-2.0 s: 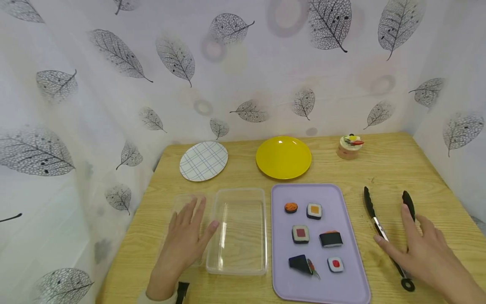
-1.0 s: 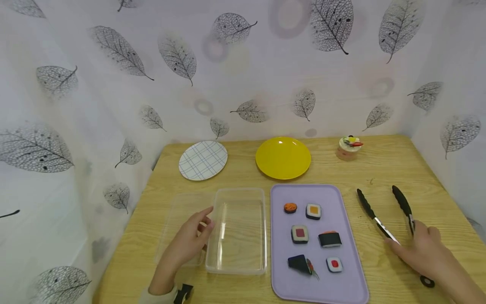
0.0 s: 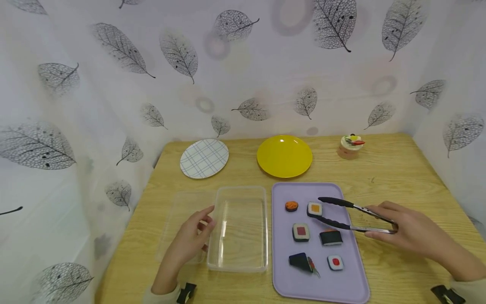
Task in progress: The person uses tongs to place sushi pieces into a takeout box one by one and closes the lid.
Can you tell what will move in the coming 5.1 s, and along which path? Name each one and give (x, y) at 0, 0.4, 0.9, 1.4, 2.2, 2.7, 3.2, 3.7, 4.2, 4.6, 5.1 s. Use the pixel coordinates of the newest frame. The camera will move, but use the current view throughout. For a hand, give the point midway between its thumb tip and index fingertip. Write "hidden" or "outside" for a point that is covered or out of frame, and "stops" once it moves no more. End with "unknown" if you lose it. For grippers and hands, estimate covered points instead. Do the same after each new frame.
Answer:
black and steel tongs: (355, 218) (354, 216) (313, 198) (267, 202) (262, 205) (269, 201) (314, 204) (359, 229) (379, 246) (376, 245) (353, 226)
sushi roll with orange center: (314, 209) (314, 206) (273, 194) (234, 204) (232, 209) stops
oblong seaweed-wrapped sushi: (331, 238) (331, 238) (331, 238) (331, 238) (331, 238) (331, 238) (331, 238) (331, 238) (331, 238) (328, 237) (303, 220)
right hand: (367, 223) (365, 222) (325, 204) (276, 203) (264, 208) (277, 203) (325, 209) (371, 234) (393, 252) (389, 250) (363, 231)

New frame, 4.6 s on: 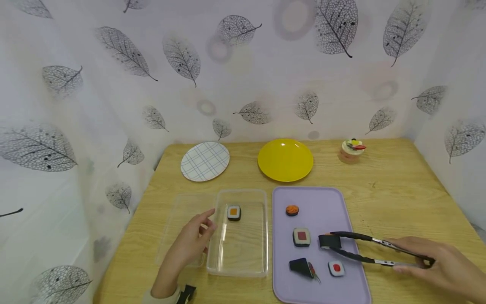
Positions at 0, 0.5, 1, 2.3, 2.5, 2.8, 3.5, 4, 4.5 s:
black and steel tongs: (378, 251) (354, 231) (298, 216) (261, 224) (262, 223) (274, 221) (341, 237) (370, 266) (381, 279)
oblong seaweed-wrapped sushi: (330, 241) (304, 225) (256, 220) (230, 235) stops
right hand: (391, 256) (365, 236) (310, 218) (265, 223) (268, 222) (283, 220) (351, 240) (383, 267) (397, 282)

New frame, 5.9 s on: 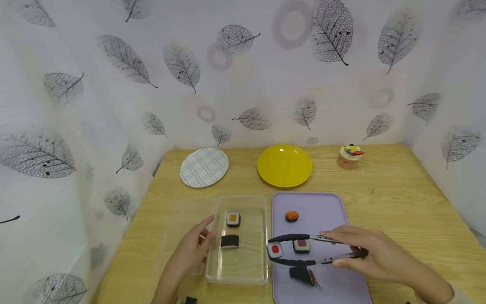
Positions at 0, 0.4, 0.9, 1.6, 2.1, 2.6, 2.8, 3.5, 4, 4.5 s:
black and steel tongs: (317, 250) (277, 248) (258, 250) (255, 253) (264, 246) (296, 227) (310, 219) (330, 218) (328, 219) (325, 210)
small sushi roll with bright red center: (275, 250) (241, 255) (226, 263) (230, 261) stops
small orange roe sushi: (292, 216) (292, 216) (292, 216) (292, 216) (292, 216) (292, 216) (292, 216) (292, 216) (292, 216) (287, 205)
right hand: (328, 250) (289, 245) (264, 248) (260, 251) (273, 243) (304, 226) (319, 221) (337, 220) (336, 221) (335, 213)

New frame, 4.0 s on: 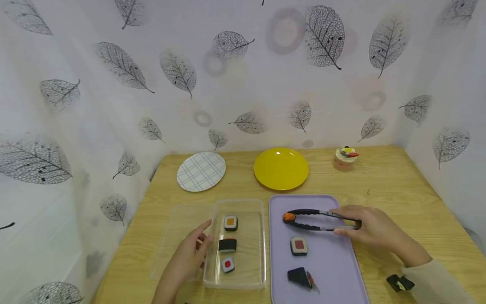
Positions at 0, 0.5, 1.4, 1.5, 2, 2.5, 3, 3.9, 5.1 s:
black and steel tongs: (324, 220) (321, 212) (277, 207) (275, 207) (268, 209) (260, 212) (263, 209) (319, 221) (340, 246)
small orange roe sushi: (289, 218) (284, 207) (244, 214) (244, 214) (244, 220) (246, 222) stops
right hand: (333, 222) (331, 215) (286, 206) (283, 207) (275, 213) (268, 215) (268, 210) (328, 224) (351, 250)

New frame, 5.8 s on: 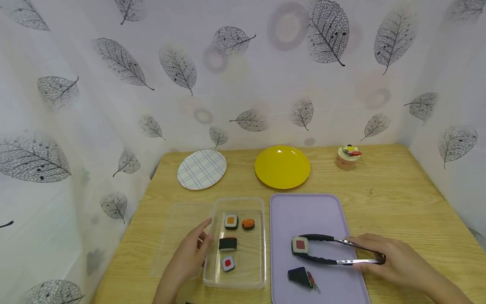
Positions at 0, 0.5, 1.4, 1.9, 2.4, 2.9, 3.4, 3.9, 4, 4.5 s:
black and steel tongs: (339, 251) (341, 240) (280, 226) (271, 228) (265, 230) (270, 230) (292, 235) (339, 252) (346, 258) (352, 277)
large sushi roll with dark red center: (300, 246) (299, 232) (245, 231) (243, 238) (244, 244) stops
right hand: (352, 256) (351, 243) (289, 225) (275, 228) (267, 231) (274, 229) (301, 232) (348, 255) (355, 261) (362, 278)

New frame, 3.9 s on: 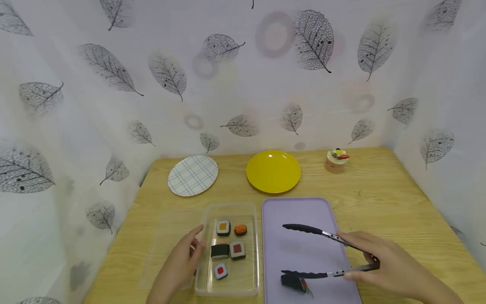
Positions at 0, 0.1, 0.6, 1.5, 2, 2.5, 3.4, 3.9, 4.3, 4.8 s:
black and steel tongs: (330, 254) (336, 260) (343, 278) (341, 279) (328, 250) (285, 245) (259, 246) (253, 250) (257, 253) (274, 238)
cone-shaped sushi hand roll: (294, 282) (294, 282) (294, 282) (294, 278) (279, 252) (245, 261) (238, 267) stops
right hand: (339, 256) (345, 262) (353, 279) (352, 280) (340, 251) (296, 242) (269, 247) (264, 251) (262, 252) (282, 233)

